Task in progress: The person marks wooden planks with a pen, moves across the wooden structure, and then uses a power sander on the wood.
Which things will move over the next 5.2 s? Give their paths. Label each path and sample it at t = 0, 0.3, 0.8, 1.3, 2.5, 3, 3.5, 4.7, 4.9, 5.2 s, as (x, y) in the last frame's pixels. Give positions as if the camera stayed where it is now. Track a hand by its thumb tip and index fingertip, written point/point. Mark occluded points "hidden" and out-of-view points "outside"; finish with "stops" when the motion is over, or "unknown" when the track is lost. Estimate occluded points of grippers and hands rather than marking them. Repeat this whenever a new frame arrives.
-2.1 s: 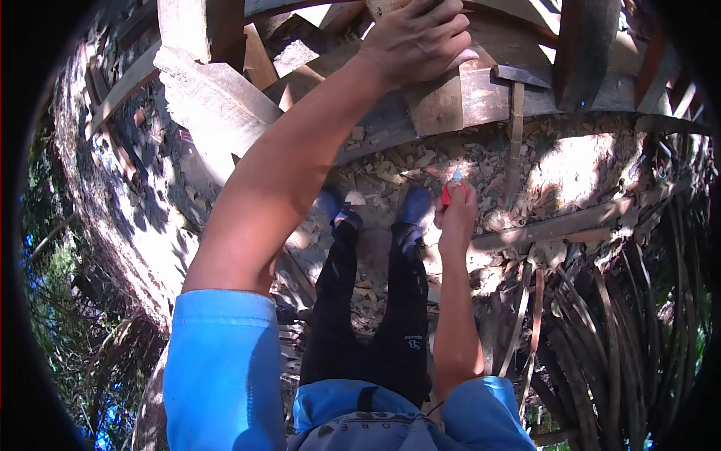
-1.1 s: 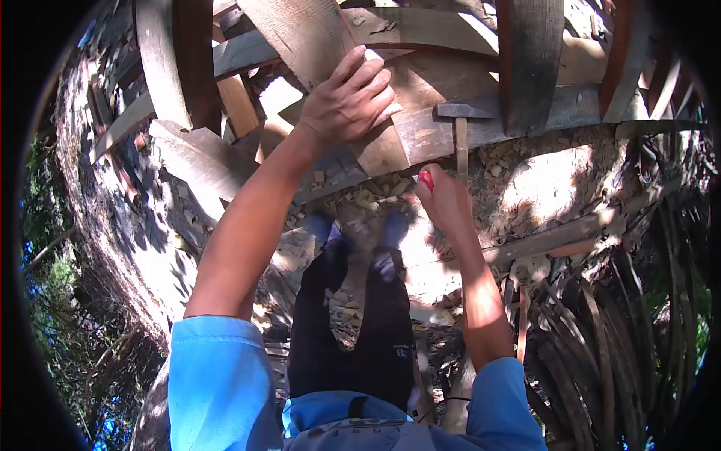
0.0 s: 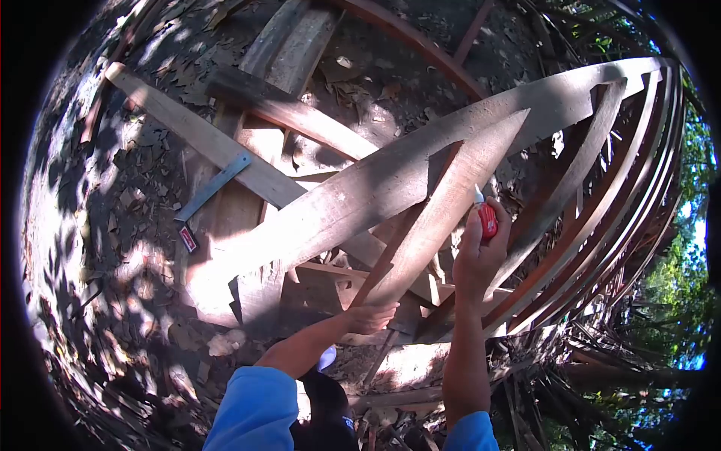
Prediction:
small red glue bottle with white nozzle: (487, 219) (487, 227) (479, 220) (442, 184) (520, 197) (516, 173) (532, 151) (525, 165) (528, 153) (528, 155)
right hand: (476, 214)/(488, 201) (487, 217)/(492, 215) (469, 214)/(477, 206) (431, 182)/(446, 171) (516, 195)/(520, 188) (512, 179)/(516, 177) (528, 158)/(526, 162) (518, 172)/(517, 176) (521, 158)/(520, 164) (520, 158)/(517, 168)

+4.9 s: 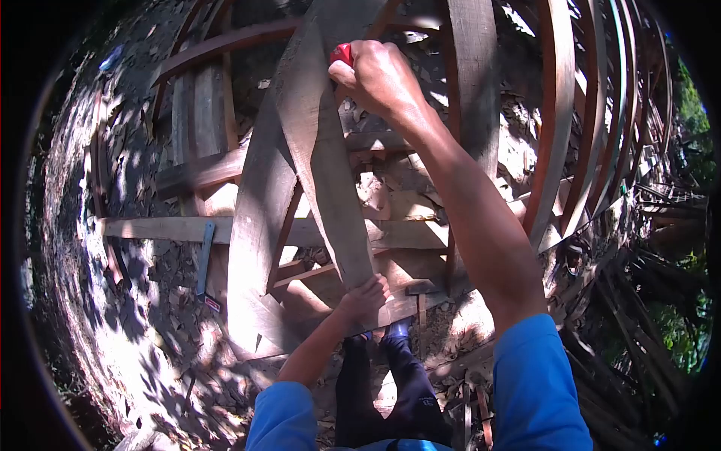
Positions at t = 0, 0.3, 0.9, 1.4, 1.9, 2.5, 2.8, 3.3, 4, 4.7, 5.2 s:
small red glue bottle with white nozzle: (341, 55) (345, 56) (346, 36) (403, 147) (459, 322) (469, 327) (457, 323) (445, 297) (445, 304) (451, 316) (491, 286)
left hand: (380, 299)/(384, 290) (381, 299)/(384, 291) (380, 298)/(383, 290) (384, 299)/(384, 292) (391, 303)/(391, 287) (498, 251)/(496, 241) (488, 250)/(482, 241) (490, 248)/(482, 239) (489, 248)/(482, 238) (489, 249)/(482, 239) (491, 247)/(488, 237)
right hand: (330, 69)/(351, 71) (331, 70)/(353, 77) (336, 50)/(357, 53) (396, 156)/(404, 159) (452, 323)/(451, 319) (465, 328)/(468, 318) (454, 324)/(457, 314) (443, 300)/(446, 287) (442, 308)/(448, 301) (452, 318)/(455, 309) (488, 286)/(489, 280)

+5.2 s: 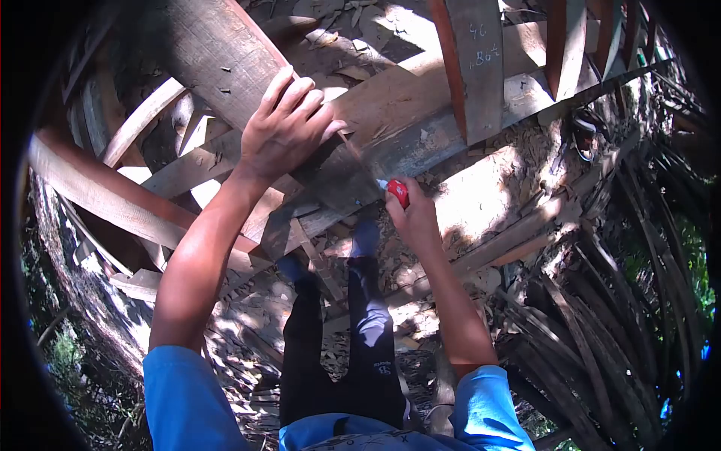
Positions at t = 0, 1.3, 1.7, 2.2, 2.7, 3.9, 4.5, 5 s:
small red glue bottle with white nozzle: (398, 192) (449, 229) (428, 231) hidden hidden hidden hidden hidden
left hand: (341, 123)/(323, 108) (338, 122)/(323, 108) (332, 135)/(314, 109) unknown
right hand: (389, 194)/(396, 180) (442, 233)/(449, 217) (413, 235)/(422, 212) unknown

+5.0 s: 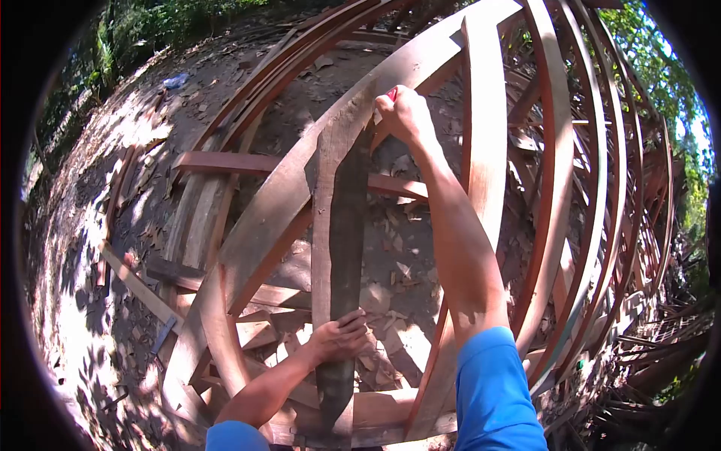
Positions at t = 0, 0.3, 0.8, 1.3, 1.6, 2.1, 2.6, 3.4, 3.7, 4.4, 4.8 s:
small red glue bottle with white nozzle: (392, 96) (383, 86) (387, 96) (406, 92) (390, 101) (389, 100) (388, 101) (385, 88) (385, 95) (438, 144) (448, 383)
left hand: (363, 343)/(360, 339) (370, 344)/(361, 338) (370, 342)/(359, 338) (370, 343)/(359, 339) (367, 343)/(358, 338) (369, 343)/(360, 339) (370, 343)/(360, 339) (369, 343)/(357, 339) (369, 342)/(358, 338) (368, 342)/(358, 337) (373, 347)/(374, 333)
right hand: (378, 98)/(389, 102) (371, 91)/(385, 101) (373, 99)/(385, 111) (388, 95)/(397, 100) (375, 106)/(385, 108) (377, 105)/(382, 106) (376, 105)/(385, 111) (368, 95)/(379, 101) (374, 98)/(379, 105) (428, 145)/(425, 148) (444, 384)/(441, 376)

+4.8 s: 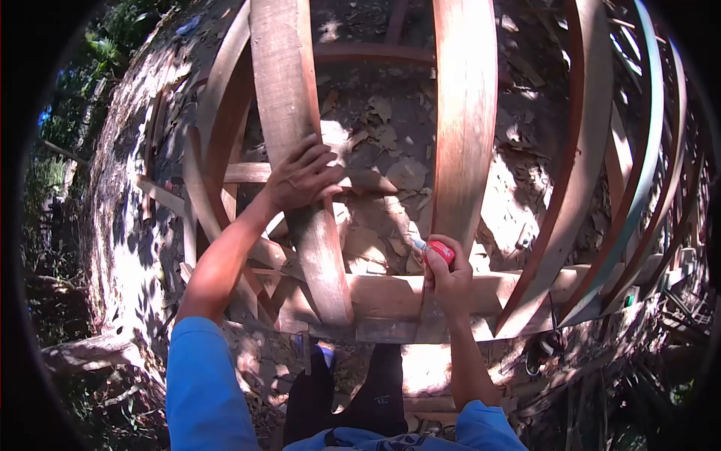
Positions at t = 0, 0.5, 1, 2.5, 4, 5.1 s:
small red glue bottle with white nozzle: (438, 253) (426, 364) (407, 364) (406, 347) (431, 364) (447, 343)
left hand: (339, 189)/(337, 169) (463, 304)/(466, 294) (454, 308)/(451, 299) (452, 304)/(450, 299) (455, 306)/(453, 298) (459, 305)/(458, 297)
right hand: (430, 251)/(430, 240) (421, 364)/(426, 356) (404, 361)/(411, 356) (404, 343)/(410, 337) (426, 363)/(433, 356) (444, 345)/(449, 339)

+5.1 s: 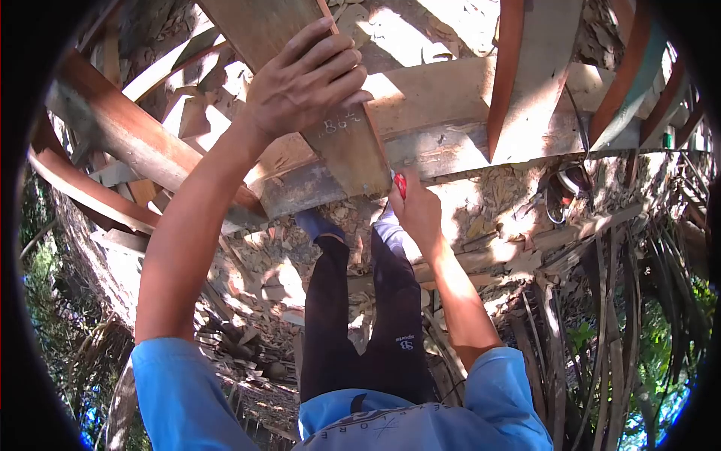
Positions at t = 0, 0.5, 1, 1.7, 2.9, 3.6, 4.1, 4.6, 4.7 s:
small red glue bottle with white nozzle: (400, 185) (485, 228) (494, 185) (493, 181) (481, 158) (560, 190) (549, 172) (561, 171) (556, 160)
left hand: (364, 88)/(353, 72) (544, 107)/(554, 85) (567, 83)/(561, 71) (567, 79)/(556, 74) (565, 83)/(557, 77) (563, 84)/(567, 74) stops
right hand: (394, 189)/(403, 177) (481, 224)/(486, 214) (488, 183)/(497, 171) (487, 176)/(498, 165) (475, 163)/(488, 146) (557, 181)/(558, 175) (544, 165)/(543, 160) (560, 162)/(553, 158) (554, 149)/(549, 144)

